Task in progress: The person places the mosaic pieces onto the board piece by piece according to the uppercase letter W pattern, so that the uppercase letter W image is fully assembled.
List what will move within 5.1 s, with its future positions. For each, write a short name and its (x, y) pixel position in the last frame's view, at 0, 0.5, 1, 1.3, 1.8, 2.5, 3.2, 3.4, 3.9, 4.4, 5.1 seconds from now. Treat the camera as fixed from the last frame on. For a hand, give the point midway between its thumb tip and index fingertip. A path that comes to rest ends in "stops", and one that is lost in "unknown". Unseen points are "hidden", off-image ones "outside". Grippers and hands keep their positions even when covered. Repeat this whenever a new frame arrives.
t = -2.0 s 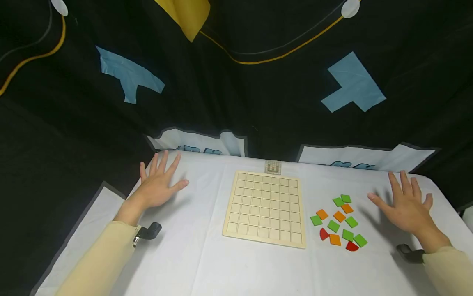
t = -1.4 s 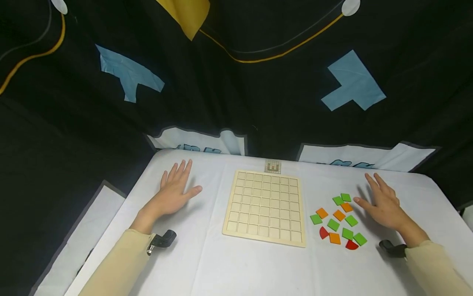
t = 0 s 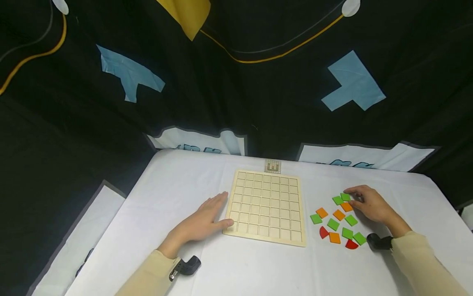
green square tile: (345, 197) (345, 197) (342, 192) (336, 190) (327, 187) (311, 189) (298, 191) (295, 193) (288, 194) stops
left hand: (224, 205) (228, 213) stops
right hand: (340, 197) (340, 196) (336, 192) (331, 189) (322, 188) (306, 189) (292, 191) (290, 193) (283, 193) stops

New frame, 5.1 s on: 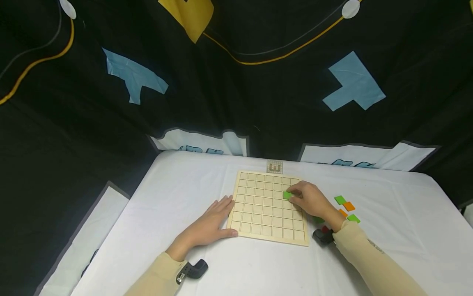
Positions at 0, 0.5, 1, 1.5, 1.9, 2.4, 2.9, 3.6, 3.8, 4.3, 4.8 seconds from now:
orange square tile: (349, 206) (349, 206) (349, 206) (349, 206) (349, 206) (349, 206) (349, 206) (350, 206) (350, 206) (352, 202) (342, 198)
right hand: (282, 194) (283, 194) (300, 190) (324, 191) (336, 195) (345, 203) (343, 206) (346, 206) (346, 206) (347, 204) (338, 198)

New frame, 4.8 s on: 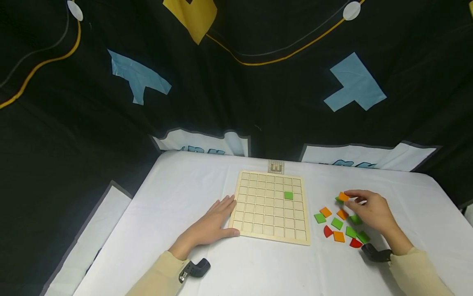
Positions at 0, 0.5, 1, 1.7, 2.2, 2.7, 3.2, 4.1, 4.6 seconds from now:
orange square tile: (344, 197) (335, 195) (322, 196) (308, 199) (298, 200) (292, 203) stops
right hand: (339, 198) (329, 197) (318, 197) (303, 200) (293, 201) (287, 202) (286, 202) (285, 202) (297, 198)

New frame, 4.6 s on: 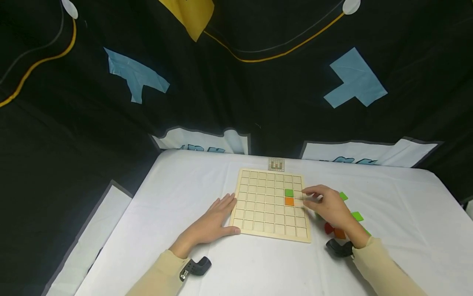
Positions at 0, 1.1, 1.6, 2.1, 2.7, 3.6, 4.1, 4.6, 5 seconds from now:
green square tile: (344, 196) (344, 196) (344, 196) (342, 196) (342, 196) (341, 195) (338, 194) (330, 195) (323, 197)
right hand: (297, 196) (330, 193) (335, 192) (336, 196) (337, 198) (336, 197) (333, 196) (324, 196) (317, 198)

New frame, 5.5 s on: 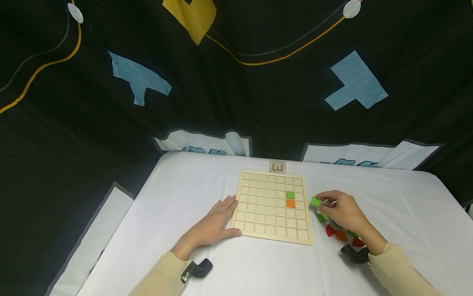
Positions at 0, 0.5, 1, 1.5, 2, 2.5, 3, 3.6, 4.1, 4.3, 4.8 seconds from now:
green square tile: (316, 202) (308, 206) (301, 210) (295, 214) (292, 213) stops
right hand: (311, 202) (303, 207) (295, 210) (290, 212) (288, 213) (287, 212) (289, 210) (311, 208) (324, 212) (325, 217) (322, 226)

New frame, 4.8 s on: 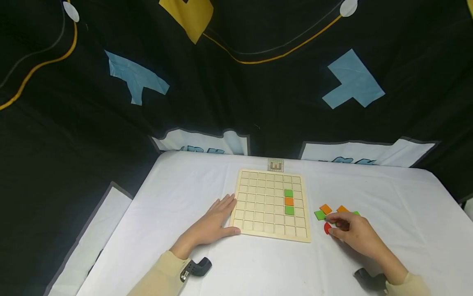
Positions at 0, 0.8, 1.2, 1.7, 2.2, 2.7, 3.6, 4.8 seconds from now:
red quarter-circle tile: (327, 229) (324, 226) (325, 226) (322, 227) (322, 227) (321, 227) (323, 225) (309, 218)
right hand: (320, 224) (316, 224) (314, 226) (315, 227) (316, 227) (315, 226) (312, 227) (299, 220)

